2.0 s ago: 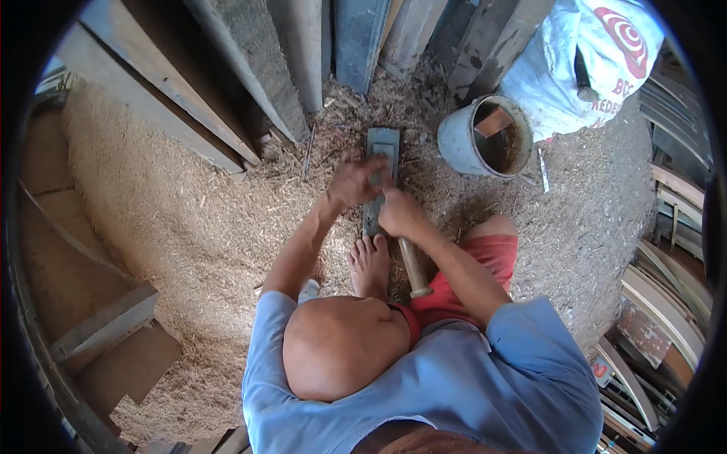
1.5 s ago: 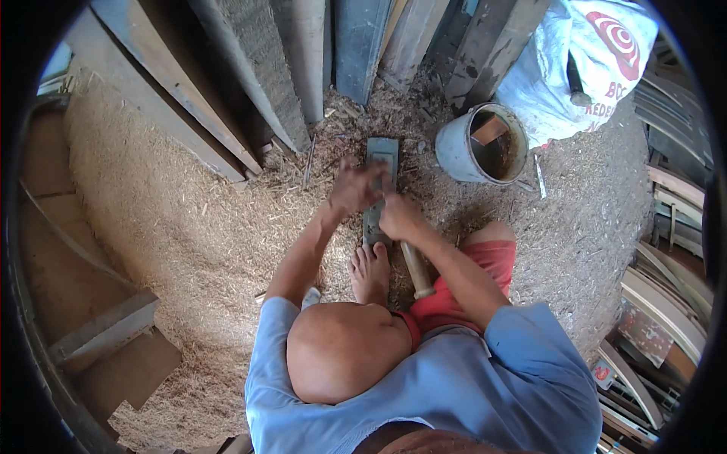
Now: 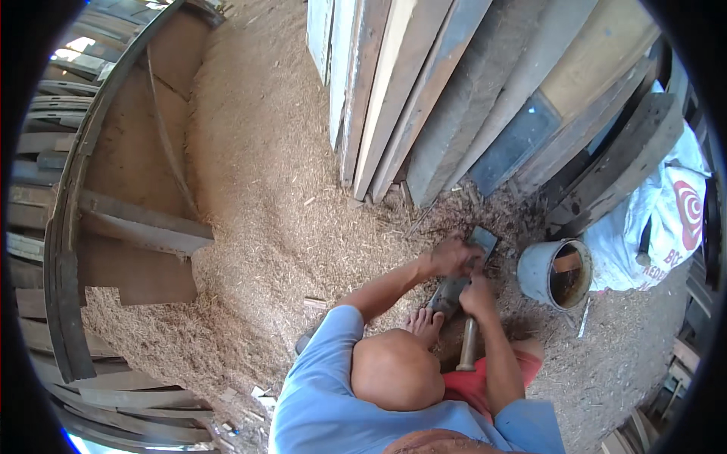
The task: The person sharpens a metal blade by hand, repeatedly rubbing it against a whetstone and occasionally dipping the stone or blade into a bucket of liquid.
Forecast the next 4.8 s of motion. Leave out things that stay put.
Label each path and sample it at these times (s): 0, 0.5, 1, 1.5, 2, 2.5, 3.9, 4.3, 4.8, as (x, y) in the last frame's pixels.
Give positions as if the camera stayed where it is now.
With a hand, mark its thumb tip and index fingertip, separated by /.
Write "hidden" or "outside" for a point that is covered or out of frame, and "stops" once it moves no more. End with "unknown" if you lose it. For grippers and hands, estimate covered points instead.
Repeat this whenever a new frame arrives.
left hand: (468, 279)/(478, 264) (470, 280)/(481, 264) (467, 261)/(470, 257) (458, 244)/(463, 258) (454, 239)/(461, 255) (461, 247)/(462, 246) (461, 270)/(458, 258) (458, 260)/(455, 261) (451, 259)/(456, 254)
right hand: (467, 294)/(479, 261) (470, 292)/(482, 261) (477, 288)/(471, 276) (464, 300)/(467, 284) (470, 302)/(472, 283) (471, 297)/(479, 273) (473, 298)/(476, 279) (465, 296)/(469, 275) (462, 298)/(462, 277)

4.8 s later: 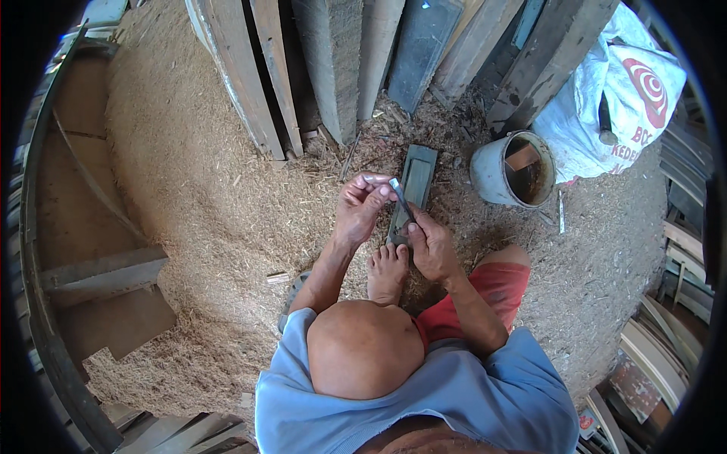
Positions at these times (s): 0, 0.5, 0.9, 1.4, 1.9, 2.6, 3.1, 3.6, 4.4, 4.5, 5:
metal chisel with wooden handle: (420, 235) (411, 236) (412, 235) (410, 236) (411, 235) (408, 234) (403, 233) (411, 239) (434, 247) (435, 239) (435, 213)
left hand: (383, 185)/(388, 179) (389, 192)/(390, 170) (393, 191)/(395, 166) (393, 192)/(397, 170) (392, 191)/(396, 170) (388, 192)/(392, 172) (383, 190)/(385, 170) (387, 185)/(392, 166) (398, 176)/(400, 167) (409, 185)/(411, 168) (419, 188)/(424, 173)
right hand: (412, 224)/(405, 202) (410, 226)/(395, 210) (411, 224)/(396, 212) (410, 225)/(395, 211) (409, 224)/(395, 213) (408, 224)/(394, 211) (402, 221)/(387, 212) (408, 222)/(394, 214) (431, 235)/(427, 205) (431, 224)/(430, 197) (423, 210)/(423, 185)

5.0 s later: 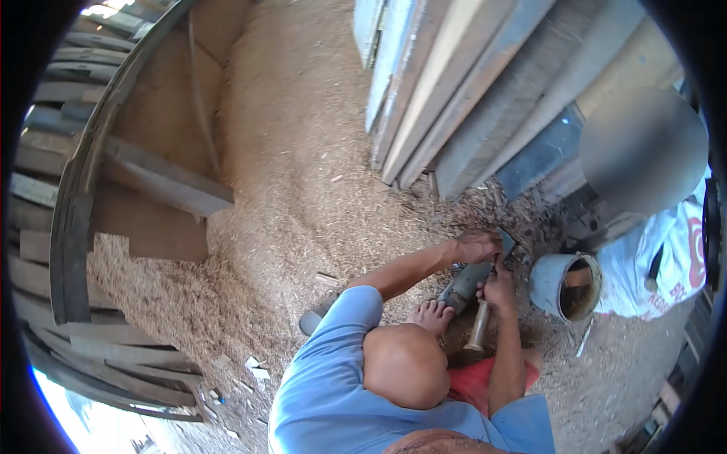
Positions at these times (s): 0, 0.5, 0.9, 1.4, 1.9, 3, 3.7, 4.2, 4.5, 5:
metal chisel with wooden handle: (490, 293) (492, 291) (486, 304) (482, 302) (483, 304) (484, 308) (457, 346) (459, 347) (484, 310) (482, 313)
left hand: (487, 266)/(496, 255) (488, 272)/(498, 256) (486, 273)/(496, 263) (486, 271)/(499, 257) (486, 268)/(500, 255) (481, 269)/(497, 255) (466, 303)/(484, 286) (469, 301)/(485, 285) (485, 273)/(499, 256) (482, 275)/(497, 258)
right hand: (481, 286)/(490, 265) (490, 279)/(497, 256) (483, 287)/(494, 260) (485, 285)/(500, 257) (488, 280)/(506, 253) (482, 286)/(495, 265) (464, 318)/(486, 289) (465, 317)/(489, 289) (483, 287)/(496, 262) (481, 289)/(495, 263)

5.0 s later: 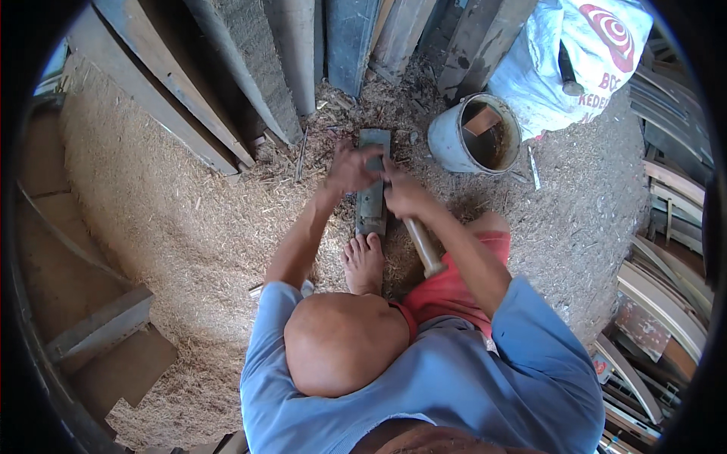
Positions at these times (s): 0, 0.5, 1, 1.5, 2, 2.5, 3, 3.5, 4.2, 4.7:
metal chisel with wooden handle: (407, 218) (407, 215) (409, 214) (412, 222) (413, 193) (393, 225) (393, 216) (395, 220) (406, 212) (411, 229)
left hand: (382, 184)/(384, 158) (380, 178)/(381, 155) (380, 182)/(384, 160) (381, 183)/(384, 162) (372, 136)/(367, 118) (361, 170)/(366, 167) (346, 160)/(362, 169) (341, 159)/(354, 163) (379, 177)/(385, 151) (377, 191)/(385, 171)
right hand: (389, 198)/(386, 163) (386, 193)/(386, 161) (383, 197)/(385, 168) (385, 205)/(386, 177) (392, 161)/(394, 142) (384, 206)/(372, 204) (386, 211)/(379, 187) (387, 213)/(381, 191) (395, 186)/(392, 156) (399, 212)/(397, 173)

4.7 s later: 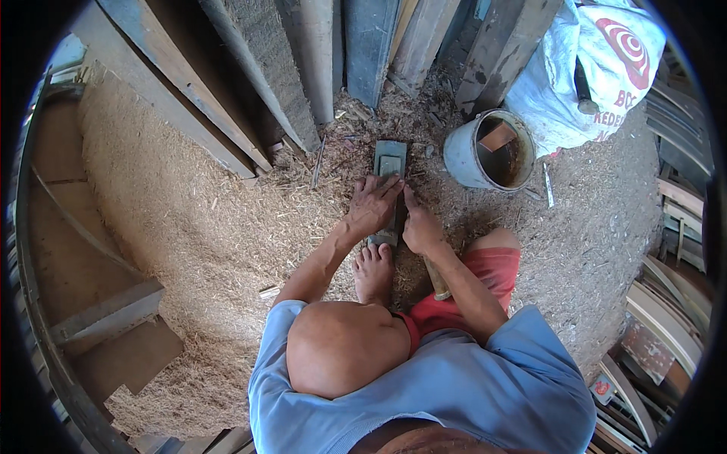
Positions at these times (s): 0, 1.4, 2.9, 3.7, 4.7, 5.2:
metal chisel with wooden handle: (421, 241) (394, 235) (390, 237) (389, 242) (413, 250) (412, 268)
left hand: (390, 202)/(399, 182) (344, 189)/(351, 181) (363, 192)/(365, 171) (356, 191)/(358, 171) (369, 187)/(371, 177) (395, 226)/(400, 205)
right hand: (411, 223)/(410, 185) (387, 228)/(379, 205) (385, 227)/(372, 215) (382, 232)/(367, 222) (410, 245)/(402, 209) (403, 240)/(402, 212)

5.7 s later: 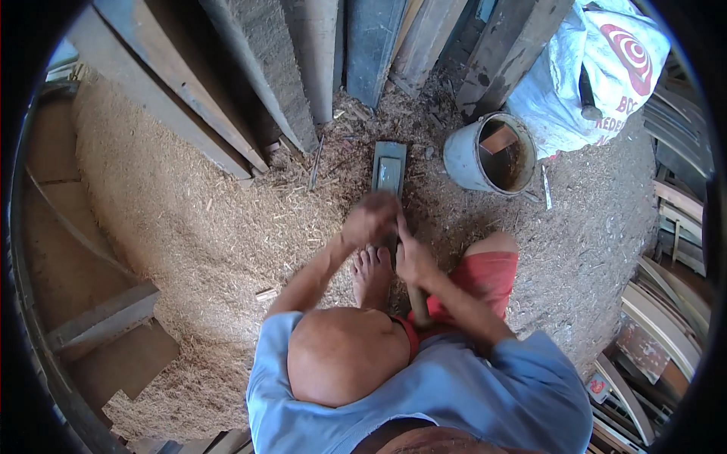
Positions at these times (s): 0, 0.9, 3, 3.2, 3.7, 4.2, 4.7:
metal chisel with wooden handle: (410, 268) (412, 280) (403, 238) (404, 232) (404, 233) (414, 220) (415, 240)
left hand: (394, 225)/(397, 202) (394, 228)/(398, 205) (382, 185)/(387, 177) (381, 186)/(383, 179) (365, 173)/(370, 174) (379, 181)/(378, 158) (382, 204)/(392, 183)
right hand: (400, 242)/(402, 208) (403, 248)/(403, 213) (401, 225)/(386, 215) (398, 228)/(395, 203) (401, 234)/(395, 203) (403, 210)/(401, 179) (404, 224)/(403, 190)

